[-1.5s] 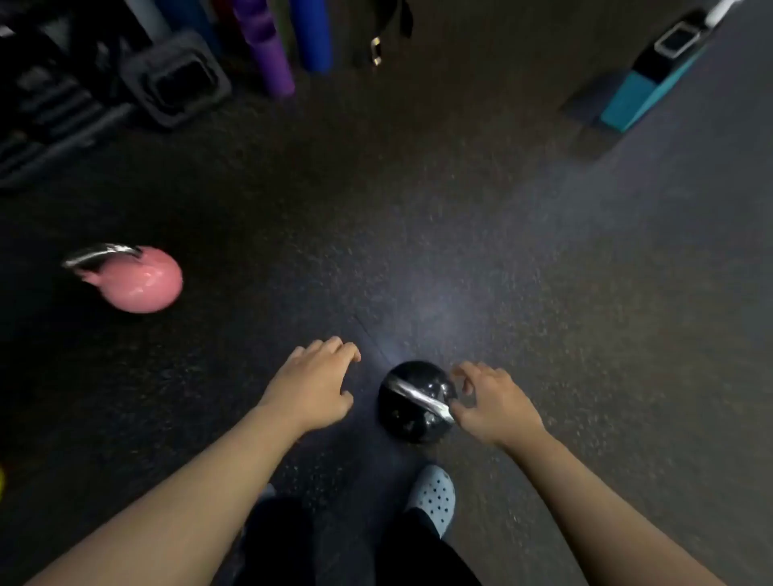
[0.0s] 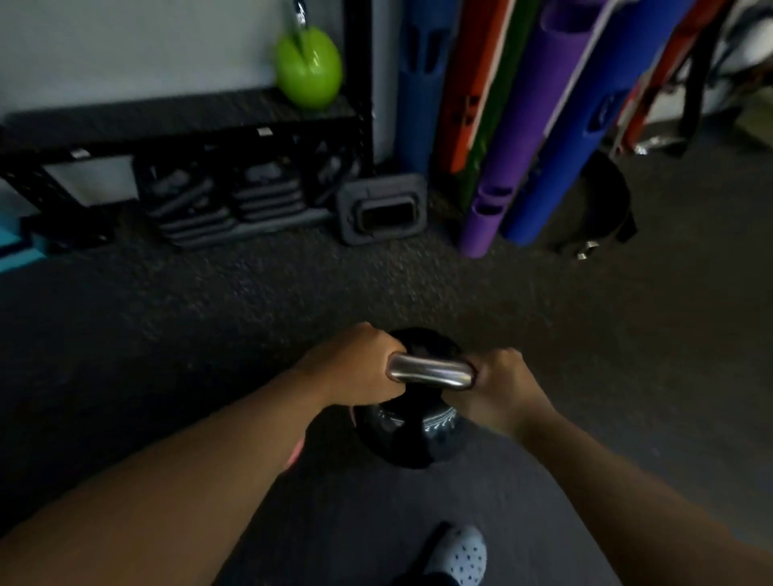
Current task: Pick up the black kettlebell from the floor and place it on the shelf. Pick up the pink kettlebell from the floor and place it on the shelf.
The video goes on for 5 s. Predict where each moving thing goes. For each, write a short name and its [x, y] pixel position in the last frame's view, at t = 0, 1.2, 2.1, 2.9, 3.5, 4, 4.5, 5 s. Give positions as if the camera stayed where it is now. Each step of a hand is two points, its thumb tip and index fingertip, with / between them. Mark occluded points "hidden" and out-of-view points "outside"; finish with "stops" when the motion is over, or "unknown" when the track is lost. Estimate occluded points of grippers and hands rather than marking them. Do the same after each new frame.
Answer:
black kettlebell: [413, 411] [222, 76] [224, 75] hidden hidden hidden [234, 72] [234, 72]
pink kettlebell: [294, 454] [294, 454] [294, 454] [294, 454] [261, 429] [240, 387] [104, 196] [23, 74]
left hand: [392, 371]/[383, 371] [193, 39]/[190, 26] [199, 32]/[189, 15] [27, 311]/[33, 288] unknown
right hand: [448, 378]/[448, 378] [222, 30]/[219, 22] [222, 28]/[218, 15] [90, 240]/[75, 227] [249, 432]/[261, 424] [217, 350]/[224, 344] [97, 155]/[114, 156] [23, 42]/[23, 41]

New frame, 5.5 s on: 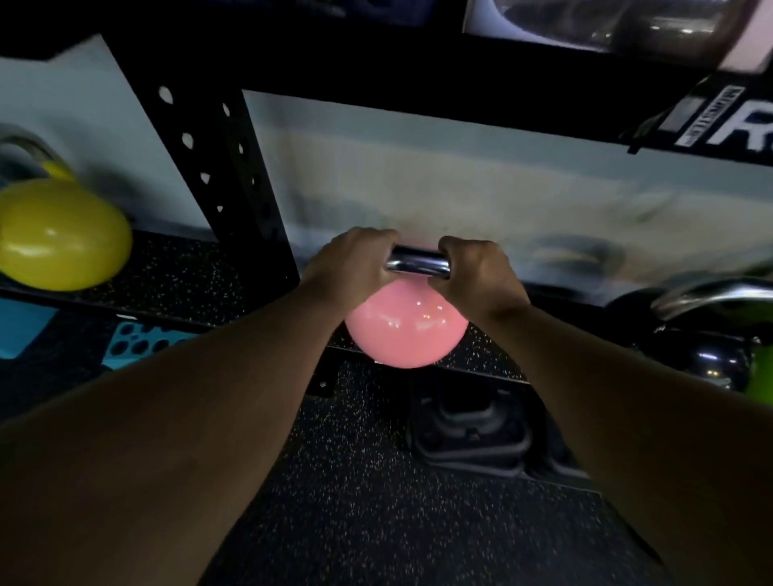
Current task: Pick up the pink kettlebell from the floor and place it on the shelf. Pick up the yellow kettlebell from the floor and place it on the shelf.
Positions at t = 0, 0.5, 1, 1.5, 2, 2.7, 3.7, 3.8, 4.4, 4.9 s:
pink kettlebell: [407, 314] [405, 291] [406, 289] [396, 287] stops
yellow kettlebell: outside outside outside outside outside outside [29, 544] [44, 449] [154, 268] [175, 261]
left hand: [399, 271]/[395, 255] [389, 230]/[387, 221] [369, 245]/[362, 205] [7, 566]/outside unknown
right hand: [439, 273]/[442, 262] [431, 230]/[433, 223] [412, 241]/[405, 187] [56, 491]/[27, 460] outside outside outside outside [109, 209]/[124, 206] [151, 190]/[153, 184]

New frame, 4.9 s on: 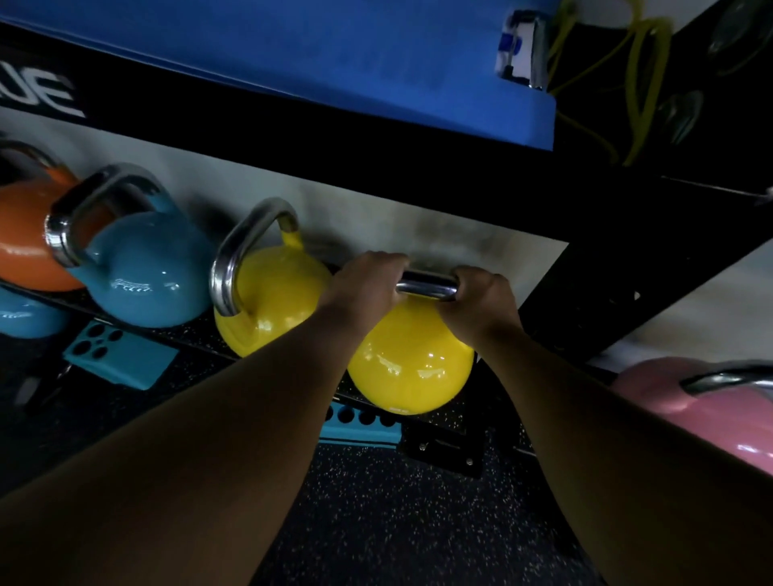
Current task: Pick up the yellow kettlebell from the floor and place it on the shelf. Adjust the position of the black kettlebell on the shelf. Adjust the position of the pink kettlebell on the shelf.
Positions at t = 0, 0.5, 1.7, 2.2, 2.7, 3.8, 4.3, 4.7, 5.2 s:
left hand: [402, 289]/[398, 275] [401, 306]/[414, 251] outside outside outside outside outside outside outside
right hand: [448, 298]/[439, 286] [442, 340]/[459, 271] outside outside outside outside outside outside outside

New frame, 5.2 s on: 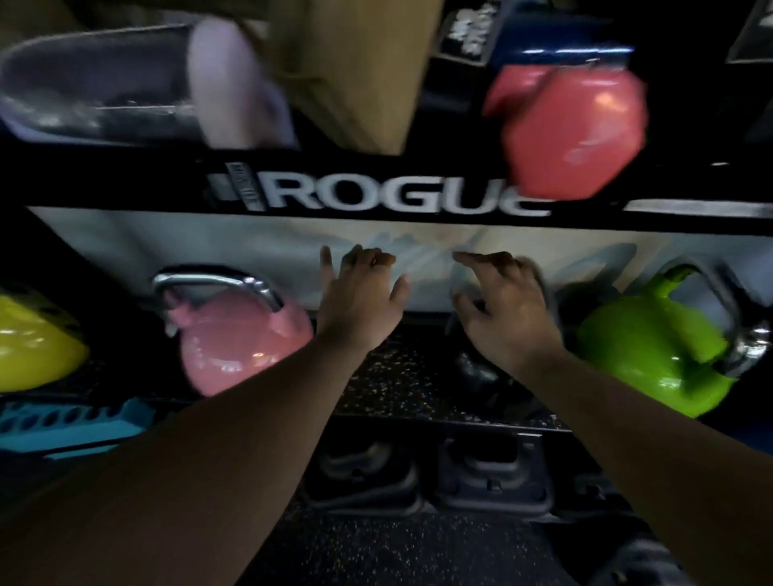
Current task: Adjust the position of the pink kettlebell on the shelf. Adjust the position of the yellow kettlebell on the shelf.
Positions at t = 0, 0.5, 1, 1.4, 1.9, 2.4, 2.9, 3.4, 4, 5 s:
pink kettlebell: [239, 336] [250, 350] [251, 347] [250, 347] [252, 345] [254, 348] [252, 345] [258, 335] stops
left hand: [398, 274]/[384, 258] [177, 268]/[151, 261] [182, 250]/[195, 249] [201, 236]/[245, 257] [207, 235]/[241, 242] [211, 243]/[236, 239] [212, 243]/[235, 245] [130, 304]/[143, 276] outside outside
right hand: [447, 293]/[451, 258] [214, 282]/[237, 260] [209, 271]/[214, 276] [226, 272]/[215, 264] [218, 264]/[227, 247] [215, 269]/[227, 251] [205, 265]/[212, 252] [202, 282]/[215, 259] outside outside

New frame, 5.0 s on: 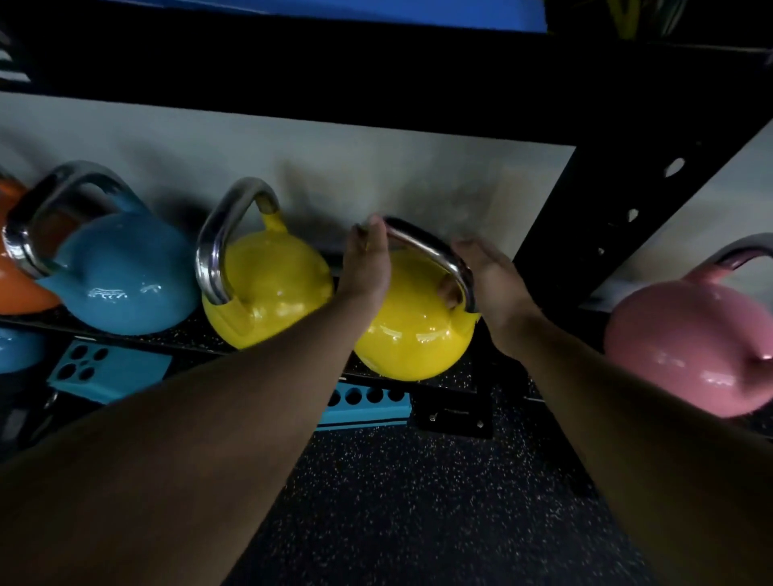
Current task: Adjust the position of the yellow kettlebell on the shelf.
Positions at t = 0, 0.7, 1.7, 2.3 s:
left hand: [375, 213]/[367, 219] [413, 200]/[425, 221] [414, 195]/[416, 212] [406, 195]/[405, 211]
right hand: [453, 241]/[436, 245] [441, 246]/[424, 228] [436, 243]/[418, 229] [428, 239]/[419, 232]

